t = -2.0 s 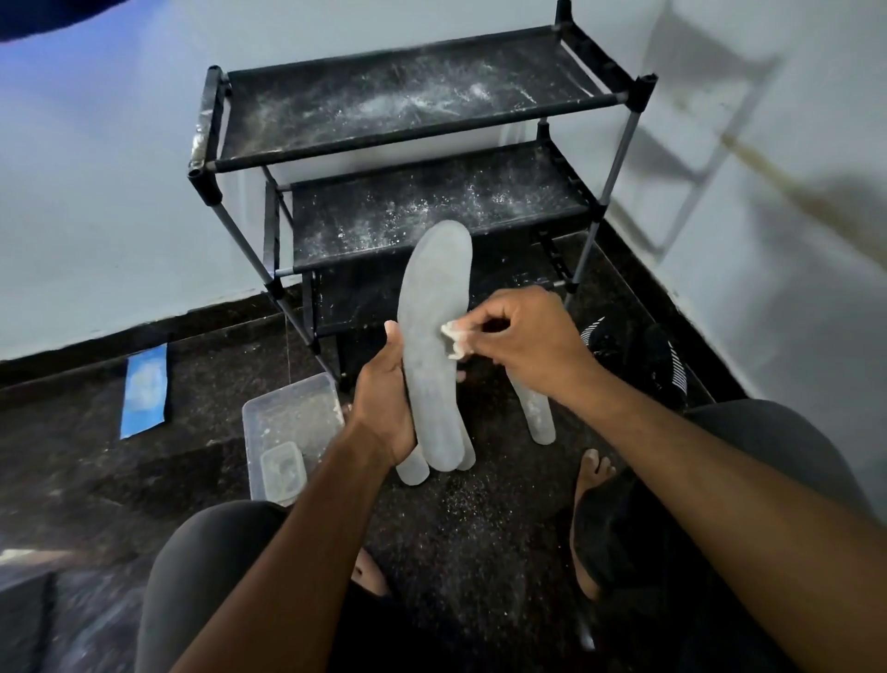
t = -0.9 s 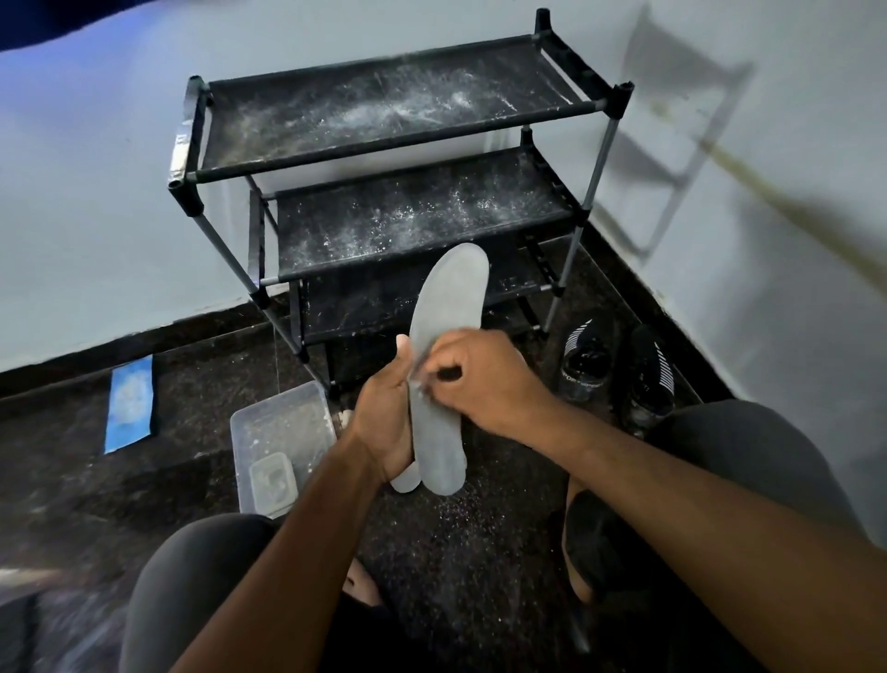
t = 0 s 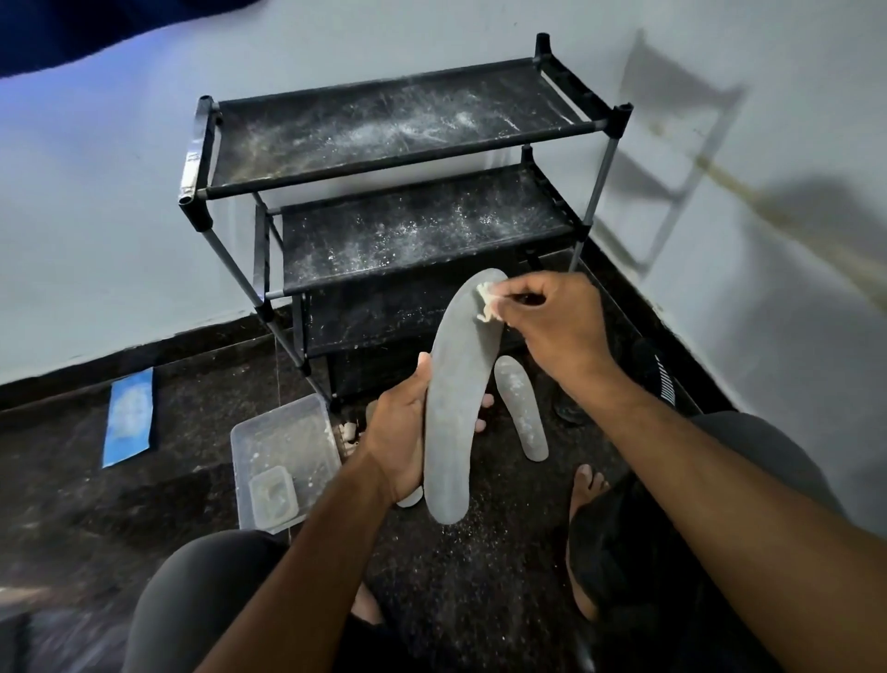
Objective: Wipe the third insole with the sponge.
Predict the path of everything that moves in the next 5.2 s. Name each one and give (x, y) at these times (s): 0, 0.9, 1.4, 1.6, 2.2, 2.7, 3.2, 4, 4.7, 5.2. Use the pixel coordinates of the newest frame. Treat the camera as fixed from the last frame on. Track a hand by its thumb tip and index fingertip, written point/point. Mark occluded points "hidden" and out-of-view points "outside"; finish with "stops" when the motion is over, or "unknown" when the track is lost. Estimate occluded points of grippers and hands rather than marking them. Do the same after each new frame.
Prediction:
grey insole: (456, 393) (441, 379) (443, 410) (451, 397) (447, 390) (442, 388) (436, 382) (435, 377) (411, 366) (405, 366)
small white sponge: (488, 301) (425, 403) (431, 376) (490, 294) (484, 312) (454, 343) (448, 359) (433, 358) (411, 458) (434, 470)
left hand: (425, 354)/(475, 370) (418, 355)/(466, 365) (425, 357)/(473, 368) (425, 358)/(475, 378) (414, 353)/(466, 368) (412, 351)/(468, 363) (407, 347)/(458, 360) (401, 348)/(452, 355) (370, 346)/(431, 357) (362, 351)/(424, 362)
right hand: (495, 299)/(494, 283) (429, 398)/(425, 396) (437, 373)/(431, 371) (497, 292)/(493, 278) (485, 310)/(487, 296) (459, 354)/(452, 342) (449, 373)/(444, 365) (434, 363)/(433, 352) (422, 463)/(415, 456) (439, 462)/(430, 453)

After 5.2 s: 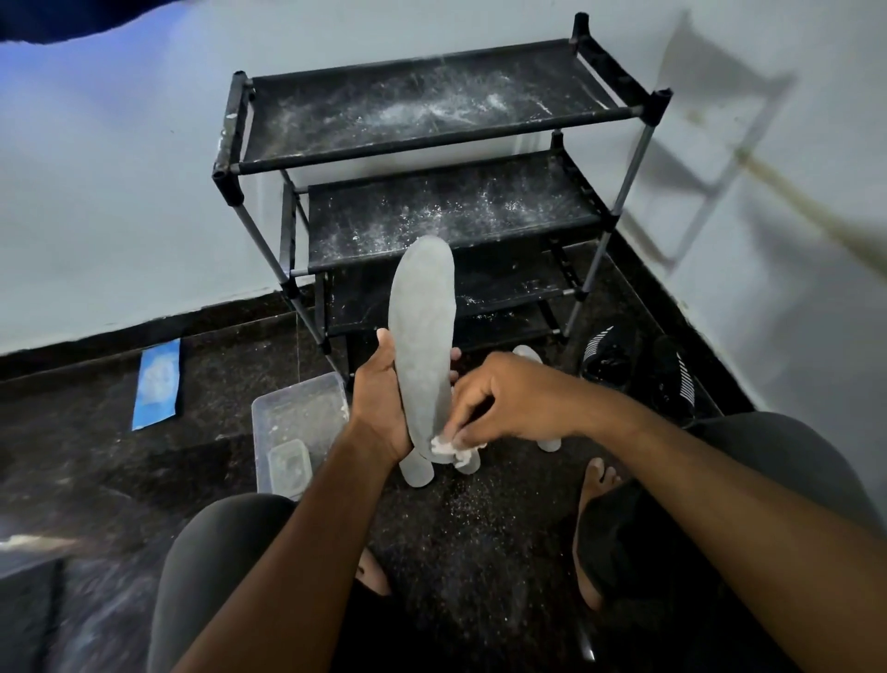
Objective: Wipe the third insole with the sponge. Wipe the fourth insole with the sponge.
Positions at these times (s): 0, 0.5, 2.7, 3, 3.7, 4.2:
grey insole: (424, 347) (417, 354) (494, 403) stops
grey insole: (528, 357) (528, 357) (528, 357) (528, 357) (533, 374) (532, 359)
small white sponge: (449, 448) (451, 474) hidden hidden hidden hidden
left hand: (383, 331)/(443, 344) (379, 335)/(437, 343) (478, 398)/(486, 398) (512, 395)/(518, 395) (518, 392)/(524, 394) (507, 364)/(520, 366)
right hand: (455, 441)/(446, 432) (452, 465)/(441, 458) (516, 390)/(520, 393) (554, 388)/(557, 392) (558, 386)/(559, 388) (554, 373)/(558, 375)

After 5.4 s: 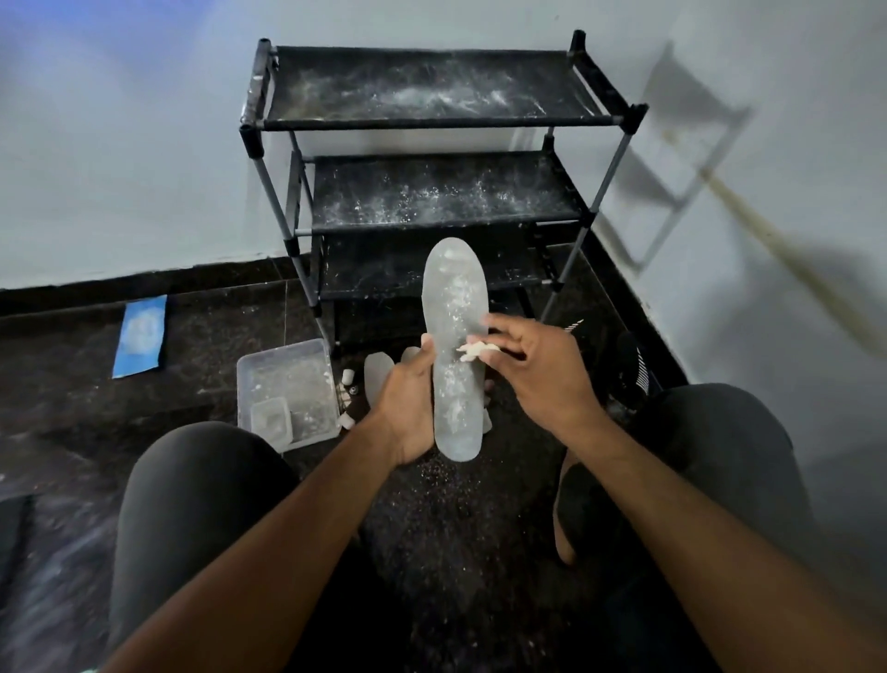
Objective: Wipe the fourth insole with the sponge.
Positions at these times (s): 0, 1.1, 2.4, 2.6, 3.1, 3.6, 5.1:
grey insole: (456, 348) (467, 342) (453, 327) (464, 324) (453, 320) (467, 319) (502, 335)
small white sponge: (474, 351) (460, 367) (443, 393) (455, 370) (449, 404) (458, 383) (469, 355)
left hand: (433, 336)/(474, 351) (442, 339)/(488, 354) (425, 324)/(475, 340) (433, 325)/(479, 340) (420, 320)/(471, 338) (430, 320)/(478, 336) (466, 339)/(507, 367)
right hand: (484, 352)/(480, 313) (467, 376)/(459, 376) (452, 394)/(443, 383) (457, 379)/(450, 371) (455, 406)/(450, 400) (458, 394)/(453, 385) (475, 365)/(466, 357)

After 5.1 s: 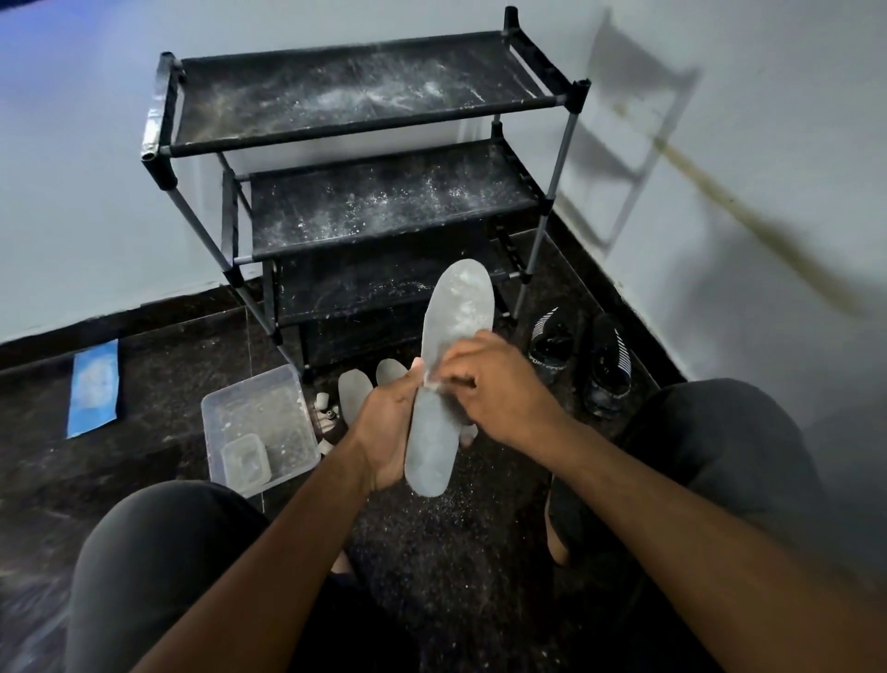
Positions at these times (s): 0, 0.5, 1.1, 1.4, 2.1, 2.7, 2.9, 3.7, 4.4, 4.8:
grey insole: (443, 377) (443, 372) (435, 387) (438, 395) (444, 404) (453, 406) (446, 403) (449, 402) (454, 406) (446, 400)
small white sponge: (430, 379) (424, 401) (466, 333) (435, 370) (439, 369) (468, 308) (441, 363) (479, 314) (469, 317) (461, 334)
left hand: (426, 360)/(474, 383) (425, 358)/(471, 378) (407, 349)/(456, 380) (422, 357)/(464, 379) (437, 361)/(479, 375) (446, 361)/(485, 384) (445, 360)/(483, 379) (446, 360)/(472, 347) (449, 364)/(478, 368) (443, 359)/(469, 366)
right hand: (438, 389)/(428, 381) (430, 402)/(425, 396) (466, 339)/(463, 331) (438, 375)/(435, 369) (444, 375)/(440, 374) (467, 314)/(468, 314) (446, 364)/(444, 361) (483, 322)/(482, 314) (476, 324)/(475, 318) (465, 339)/(466, 332)

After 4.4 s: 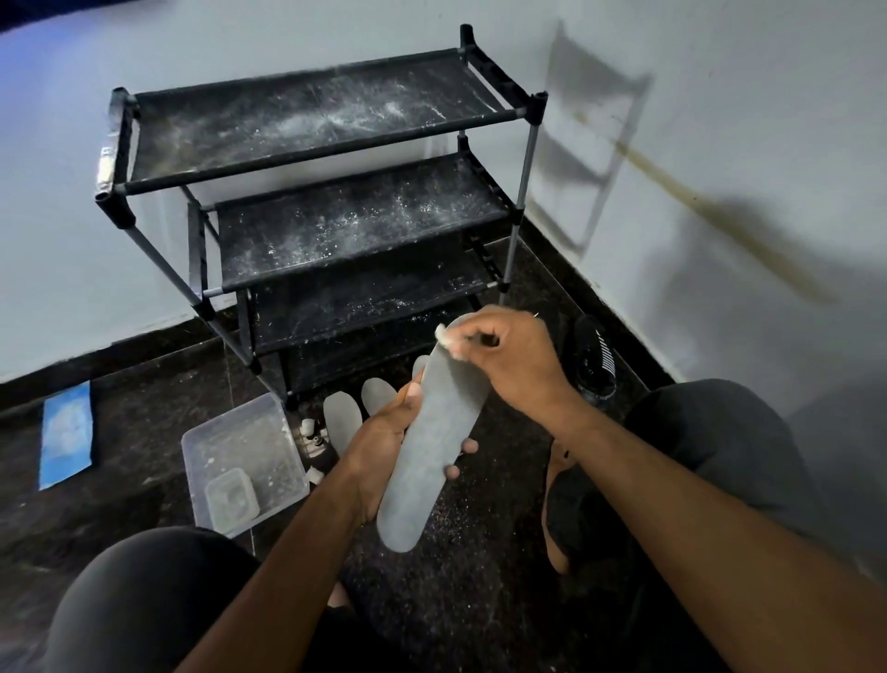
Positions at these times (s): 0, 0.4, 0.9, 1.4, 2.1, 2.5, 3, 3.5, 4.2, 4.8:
grey insole: (437, 429) (429, 422) (428, 418) (423, 412) (422, 408) (416, 405) (411, 393) (414, 401) (412, 382) (405, 370)
small white sponge: (445, 337) (439, 354) (470, 330) (437, 402) (443, 370) (423, 410) (403, 450) (416, 382) (387, 433) (391, 418)
left hand: (428, 386)/(459, 386) (422, 382)/(450, 386) (422, 378)/(446, 376) (424, 380)/(452, 383) (405, 373)/(446, 382) (393, 375)/(418, 386) (384, 368)/(412, 367) (387, 366)/(429, 377) (381, 358)/(430, 370) (366, 351)/(429, 362)
right hand: (452, 343)/(451, 337) (443, 359)/(443, 352) (469, 336)/(468, 329) (437, 405)/(441, 405) (441, 370)/(442, 370) (422, 415)/(419, 411) (402, 453)/(405, 449) (415, 386)/(416, 384) (394, 437)/(389, 432) (389, 424)/(387, 421)

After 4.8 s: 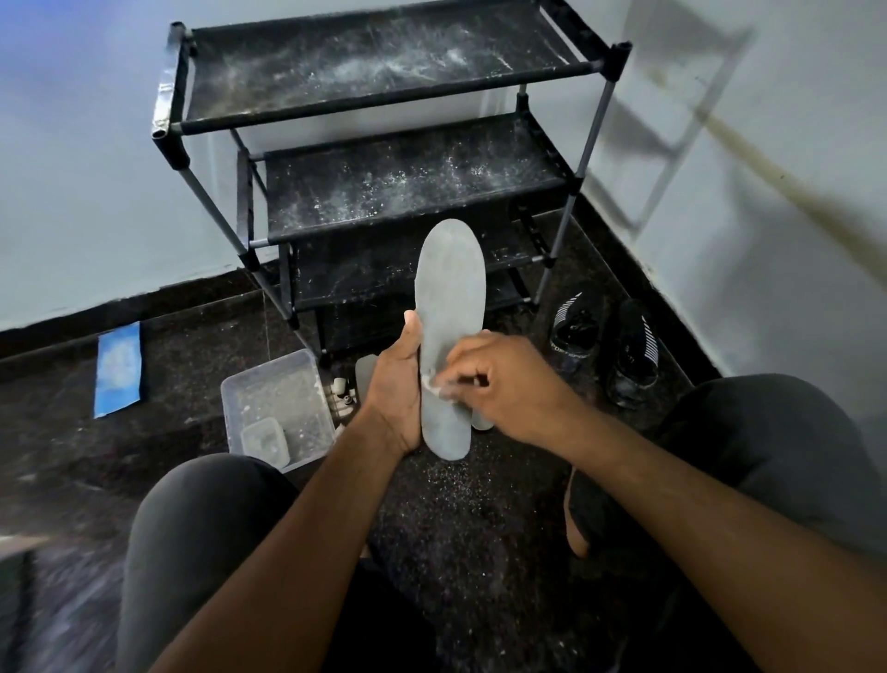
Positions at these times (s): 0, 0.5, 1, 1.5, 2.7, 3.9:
grey insole: (448, 337) (437, 336) (447, 337) (468, 362) (480, 380) (479, 376)
small white sponge: (434, 384) (458, 451) (460, 369) (467, 343) (500, 314) (483, 334)
left hand: (410, 315)/(473, 332) (394, 313)/(458, 330) (412, 314)/(467, 330) (442, 323)/(493, 344) (465, 333)/(509, 358) (457, 330)/(509, 349)
right hand: (432, 390)/(430, 387) (453, 451)/(451, 447) (458, 374)/(462, 374) (468, 353)/(463, 345) (499, 315)/(500, 317) (483, 339)/(482, 339)

